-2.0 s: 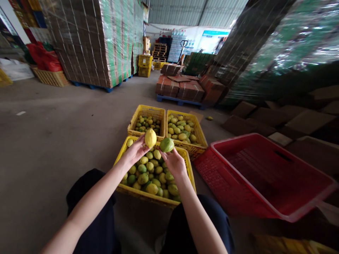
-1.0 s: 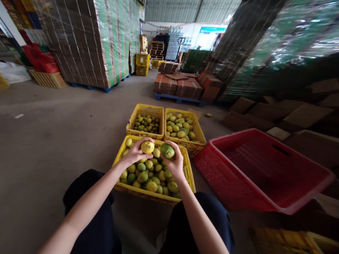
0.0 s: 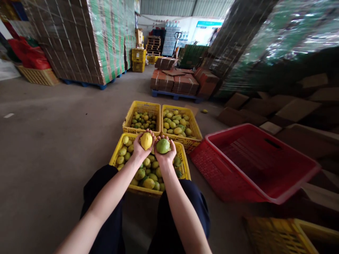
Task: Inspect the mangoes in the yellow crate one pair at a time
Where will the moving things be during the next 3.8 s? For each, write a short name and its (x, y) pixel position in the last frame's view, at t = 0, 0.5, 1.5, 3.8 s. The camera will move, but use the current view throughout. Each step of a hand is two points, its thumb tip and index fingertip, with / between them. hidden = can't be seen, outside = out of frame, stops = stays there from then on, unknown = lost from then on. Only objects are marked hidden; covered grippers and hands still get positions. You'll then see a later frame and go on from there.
bright yellow mango: (146, 140) (143, 141) (141, 149) (133, 147)
green mango: (163, 146) (158, 144) (157, 152) hidden
left hand: (144, 134)/(147, 128) (141, 135)/(143, 130) (140, 141)/(142, 137) (130, 141)/(134, 136)
right hand: (169, 138)/(166, 138) (161, 137)/(160, 136) (160, 143)/(158, 144) unknown

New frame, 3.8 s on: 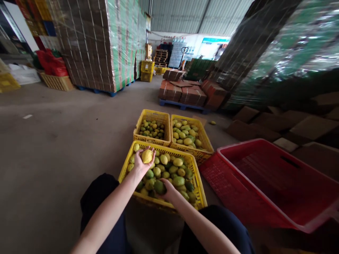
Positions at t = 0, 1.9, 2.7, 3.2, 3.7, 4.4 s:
green mango with a pale side: hidden hidden (149, 186) (182, 165) (192, 167) (193, 161)
left hand: (145, 149)/(148, 144) (176, 140)/(179, 141) (153, 178)/(149, 175) (177, 150)/(175, 150) (143, 178)/(145, 176) (153, 158)/(150, 155)

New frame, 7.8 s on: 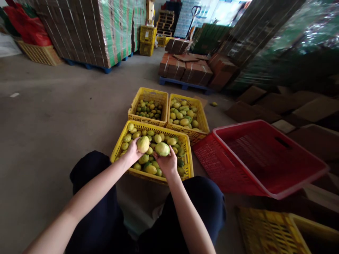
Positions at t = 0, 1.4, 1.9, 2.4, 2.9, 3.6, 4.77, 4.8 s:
green mango with a pale side: (163, 149) (161, 159) (159, 153) (160, 147) (148, 139) (145, 144) (140, 142) (141, 142)
greenish-yellow mango: (143, 145) (150, 156) (145, 145) (149, 150) (143, 154) (157, 146) (149, 150) (148, 150)
left hand: (140, 137)/(144, 136) (154, 145)/(156, 149) (143, 134)/(145, 138) (148, 141)/(152, 138) (142, 130)/(146, 134) (147, 130)/(148, 138) (133, 132)/(138, 135) (134, 133)/(138, 135)
right hand: (166, 144)/(163, 145) (164, 148)/(161, 151) (161, 145)/(161, 147) (160, 145)/(160, 140) (141, 157)/(142, 146) (150, 149)/(156, 139) (142, 154)/(150, 143) (142, 154)/(150, 143)

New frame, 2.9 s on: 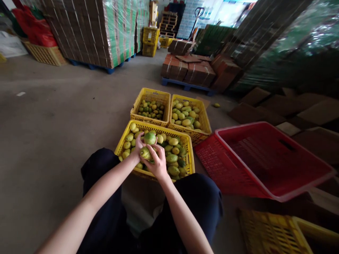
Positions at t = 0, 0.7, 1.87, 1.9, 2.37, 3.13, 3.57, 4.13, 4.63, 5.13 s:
green mango with a pale side: (150, 138) (148, 143) (142, 141) (143, 142) (143, 138) (147, 138) (152, 141) (150, 142) (147, 142) (145, 141)
greenish-yellow mango: (146, 153) (160, 146) (151, 149) (150, 149) (155, 146) (158, 145) (162, 148) (166, 149) stops
left hand: (145, 129)/(149, 134) (150, 130)/(150, 137) (135, 131)/(141, 134) (136, 132)/(141, 135) (137, 125)/(143, 132) (140, 121)/(146, 131) (151, 133)/(153, 136) unknown
right hand: (143, 156)/(145, 145) (152, 148)/(159, 139) (144, 153)/(152, 142) (144, 153)/(153, 142) (149, 151)/(155, 140) (152, 148)/(159, 141) (169, 139)/(162, 144) (170, 140)/(167, 141) (169, 144)/(166, 145) (168, 141)/(161, 141)

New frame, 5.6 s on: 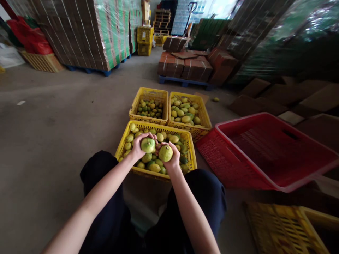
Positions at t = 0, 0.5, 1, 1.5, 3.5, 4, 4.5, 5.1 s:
green mango with a pale side: (148, 145) (148, 147) (147, 143) (147, 200) hidden hidden hidden hidden
greenish-yellow mango: (165, 153) (165, 155) (163, 148) (178, 148) hidden hidden hidden hidden
left hand: (148, 133)/(148, 134) (149, 134)/(148, 137) (143, 137)/(147, 137) (156, 164)/(161, 167) (146, 144)/(146, 146) (143, 153)/(138, 152) (144, 151)/(139, 150) (131, 131)/(136, 127)
right hand: (167, 141)/(165, 144) (168, 144)/(166, 147) (167, 144)/(163, 142) (183, 143)/(179, 140) unknown

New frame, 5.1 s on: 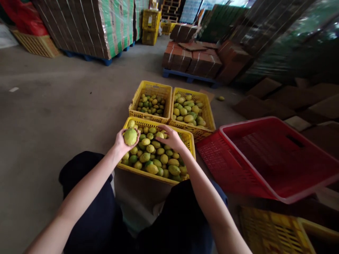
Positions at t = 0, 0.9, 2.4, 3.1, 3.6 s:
large light green mango: (130, 137) (132, 132) (143, 137) (141, 138) (167, 138)
small dark green mango: hidden (167, 124) (157, 139) (151, 137) hidden
left hand: (129, 130)/(135, 126) (128, 122)/(136, 126) (141, 125)/(146, 133) (139, 125)/(147, 130) unknown
right hand: (156, 139)/(156, 128) (163, 128)/(169, 120) (159, 137)/(159, 141) (149, 142)/(151, 131) (160, 141)/(168, 133)

